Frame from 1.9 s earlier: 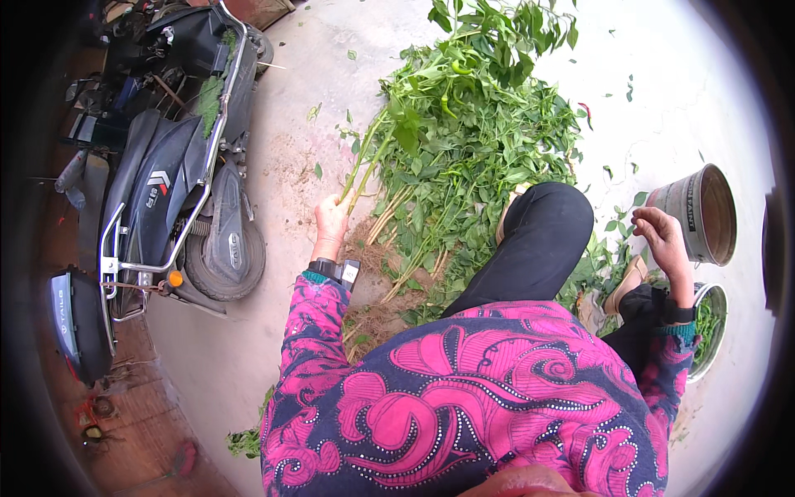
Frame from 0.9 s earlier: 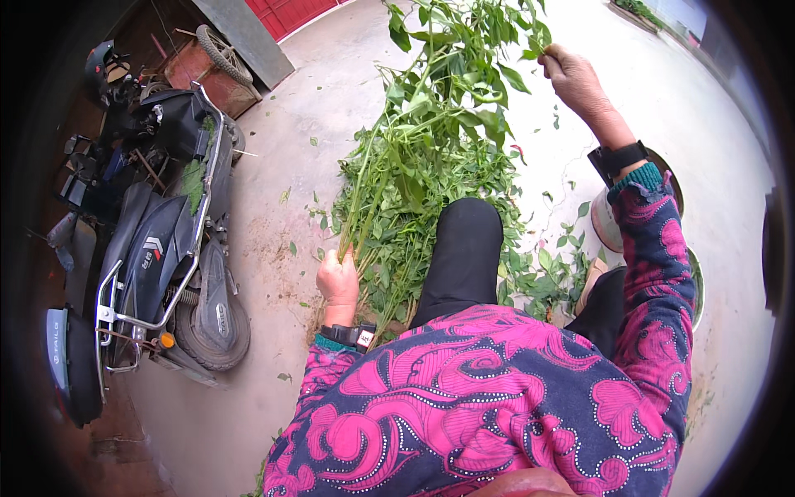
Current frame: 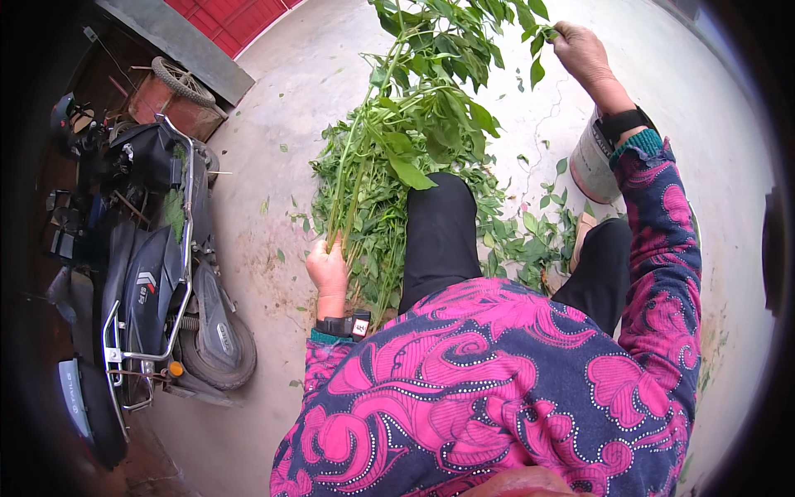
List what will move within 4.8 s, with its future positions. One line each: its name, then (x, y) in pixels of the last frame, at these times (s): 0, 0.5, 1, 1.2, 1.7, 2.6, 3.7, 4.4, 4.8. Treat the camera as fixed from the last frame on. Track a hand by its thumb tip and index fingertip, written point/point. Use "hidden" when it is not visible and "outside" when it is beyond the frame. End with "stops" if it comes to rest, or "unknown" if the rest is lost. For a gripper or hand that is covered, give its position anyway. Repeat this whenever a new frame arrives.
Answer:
tall uprooted pepper plant: (416, 89) (409, 84) (447, 87) (454, 90) (457, 103) (405, 90) (381, 97) (414, 98) (414, 102)
small bunch of green chili peppers: hidden (489, 156) (501, 135) (521, 139) hidden hidden hidden hidden hidden
left hand: (337, 233)/(335, 248) (345, 225)/(344, 238) (364, 225)/(355, 244) (365, 227)/(352, 249) (354, 231)/(348, 244) (363, 231)/(365, 249) (345, 147)/(368, 147) (361, 172)/(380, 168) (365, 203)/(366, 190)
right hand: (546, 27)/(555, 35) (468, 121)/(453, 120) (481, 99)/(480, 101) (495, 100)/(483, 96) (534, 108)/(541, 109) (521, 132)/(512, 140) (495, 189)/(489, 184) (549, 167)/(546, 157) (504, 135)/(534, 131)

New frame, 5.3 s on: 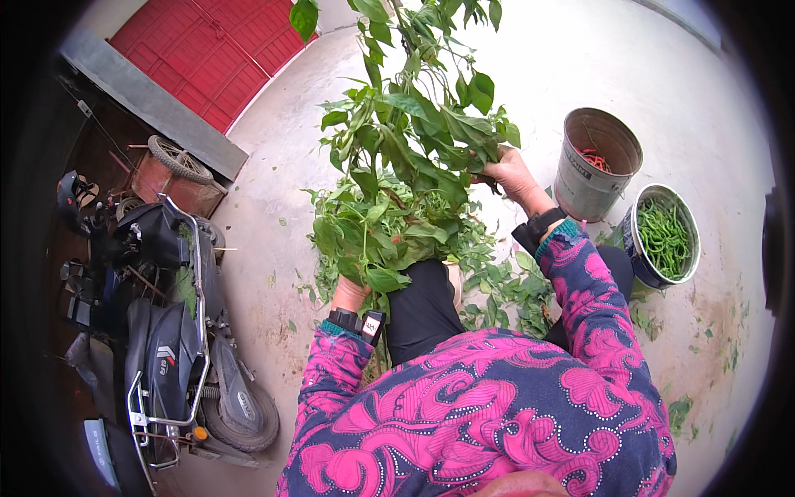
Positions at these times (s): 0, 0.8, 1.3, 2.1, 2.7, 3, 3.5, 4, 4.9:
tall uprooted pepper plant: (397, 149) (412, 156) (411, 171) (418, 147) (421, 153) (425, 148) (471, 172) (473, 166) (481, 156)
handful of long green chili peppers: hidden hidden hidden hidden hidden hidden hidden (464, 128) (497, 62)
left hand: (359, 242)/(378, 226) (358, 235)/(382, 227) (366, 253)/(373, 243) (388, 265)/(392, 255) (411, 260)/(399, 245) (401, 259)/(392, 247) (403, 261)/(399, 248) (407, 257)/(400, 248) (415, 254)/(406, 247)
right hand: (475, 165)/(472, 155) (496, 171)/(494, 141) (565, 134)/(565, 131) (561, 165)/(556, 155) (436, 101)/(437, 102) (444, 117)/(439, 108) (476, 147)/(477, 131) (473, 143)/(471, 127) (490, 64)/(500, 77)

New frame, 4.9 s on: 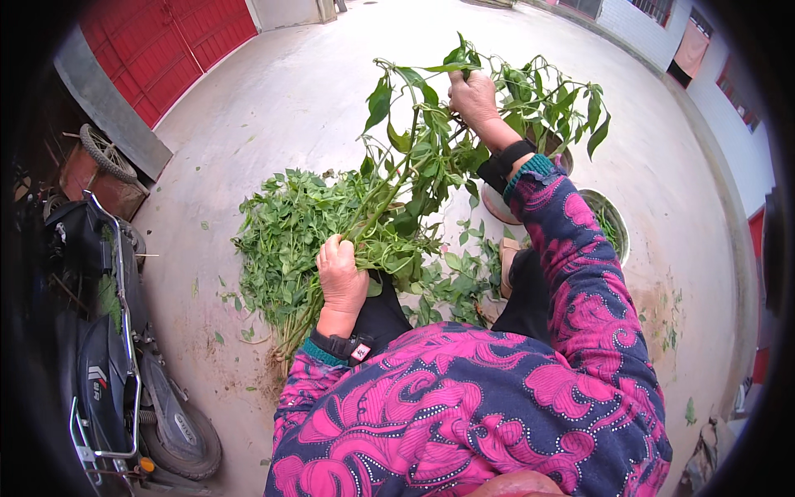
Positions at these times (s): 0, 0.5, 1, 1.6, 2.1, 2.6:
tall uprooted pepper plant: (429, 155) (417, 145) (426, 163) (422, 172) (301, 133) (235, 151)
handful of long green chili peppers: (455, 68) (573, 30) (539, 68) (582, 73) (631, 158) hidden
left hand: (358, 252)/(350, 244) (342, 251)/(335, 246) (328, 262)/(323, 257) (327, 266)/(317, 261) (266, 269)/(264, 258) (230, 275)/(236, 267)
right hand: (448, 69)/(454, 82) outside (552, 76)/(548, 69) (566, 86)/(562, 88) (624, 160)/(620, 173) (562, 164)/(561, 161)

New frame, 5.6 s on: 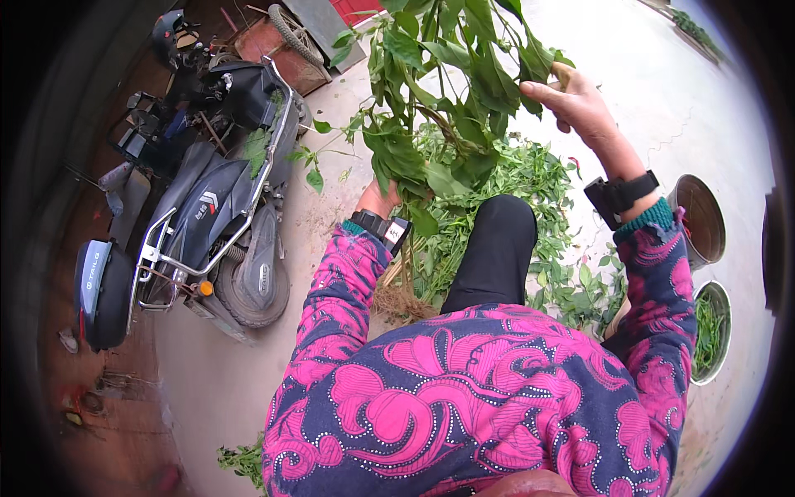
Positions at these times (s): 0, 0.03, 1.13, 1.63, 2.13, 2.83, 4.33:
tall uprooted pepper plant: (429, 106) (436, 102) (219, 232) (178, 391) (285, 422) (287, 415) hidden
bushy uprooted pepper plant: hidden hidden hidden hidden hidden (468, 253) (514, 120)
left hand: (395, 165)/(408, 158) (398, 163)/(412, 158) (213, 235)/(234, 223) (201, 367)/(201, 366) (311, 408)/(308, 415) (455, 300)/(439, 289) (466, 217)/(460, 219)
right hand: (537, 87)/(541, 85) (515, 85)/(523, 83) (620, 195)/(615, 196) (620, 213)/(617, 214) (621, 221)/(618, 222) (640, 253)/(638, 255) (495, 208)/(506, 197)

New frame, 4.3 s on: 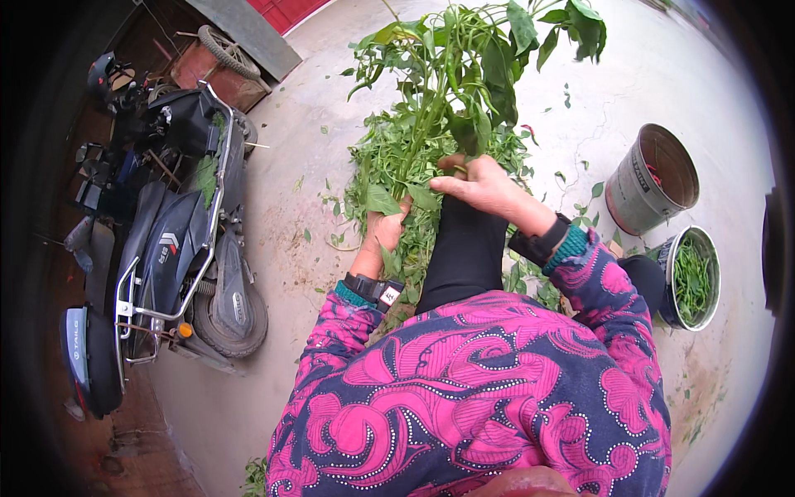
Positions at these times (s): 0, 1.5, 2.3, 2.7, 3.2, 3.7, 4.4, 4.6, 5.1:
bushy uprooted pepper plant: (445, 93) (495, 116) (505, 123) (509, 123) (520, 131) (521, 128) (507, 117) (506, 114) (514, 124)
handful of curved green chili peppers: hidden hidden hidden (559, 150) hidden hidden (559, 151) (543, 144) hidden
left hand: (412, 201)/(407, 204) (484, 169)/(481, 167) (485, 174)/(479, 174) (484, 174)/(479, 167) (492, 178)/(484, 173) (495, 175)/(489, 172) (485, 165)/(486, 166) (484, 161)/(485, 166) (487, 170)/(489, 171)
right hand: (436, 186)/(448, 173) (499, 114)/(505, 105) (517, 125)/(522, 126) (541, 124)/(545, 141) (565, 138)/(573, 136) (604, 102)/(610, 110) (537, 113)/(528, 114) (523, 111)/(519, 110) (552, 119)/(549, 119)

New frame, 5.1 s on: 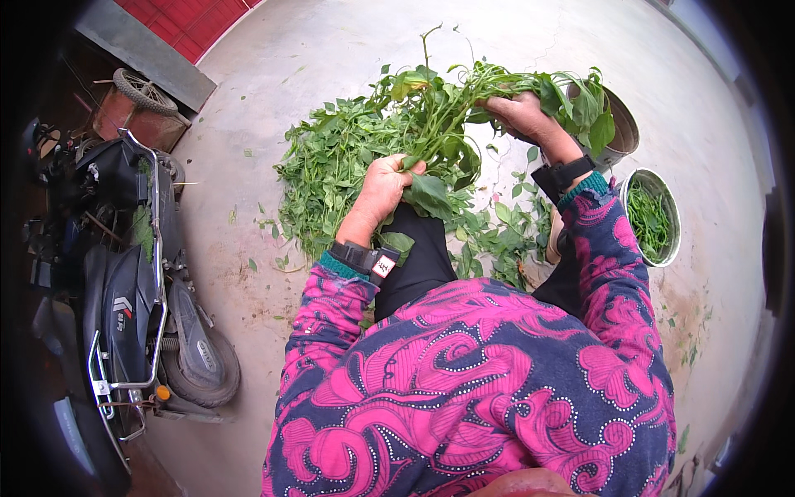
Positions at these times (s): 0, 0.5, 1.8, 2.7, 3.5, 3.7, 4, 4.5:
bushy uprooted pepper plant: (445, 114) (444, 110) (431, 107) (374, 79) (388, 74) (317, 87) (225, 112) (148, 204)
small green pepper sprig: hidden hidden hidden hidden (494, 62) (545, 103) (633, 135) hidden
left hand: (424, 167)/(426, 167) (429, 166)/(424, 166) (403, 166)/(397, 163) (334, 129)/(345, 165) (332, 152)/(338, 194) (277, 159)/(297, 198) (239, 174)/(258, 208) (179, 246)/(203, 242)
right hand: (483, 101)/(480, 102) (547, 110)/(543, 114) (592, 36)/(582, 46) (452, 142)/(442, 135) (491, 88)/(484, 82) (549, 114)/(548, 114) (630, 144)/(629, 140) (610, 168)/(607, 159)

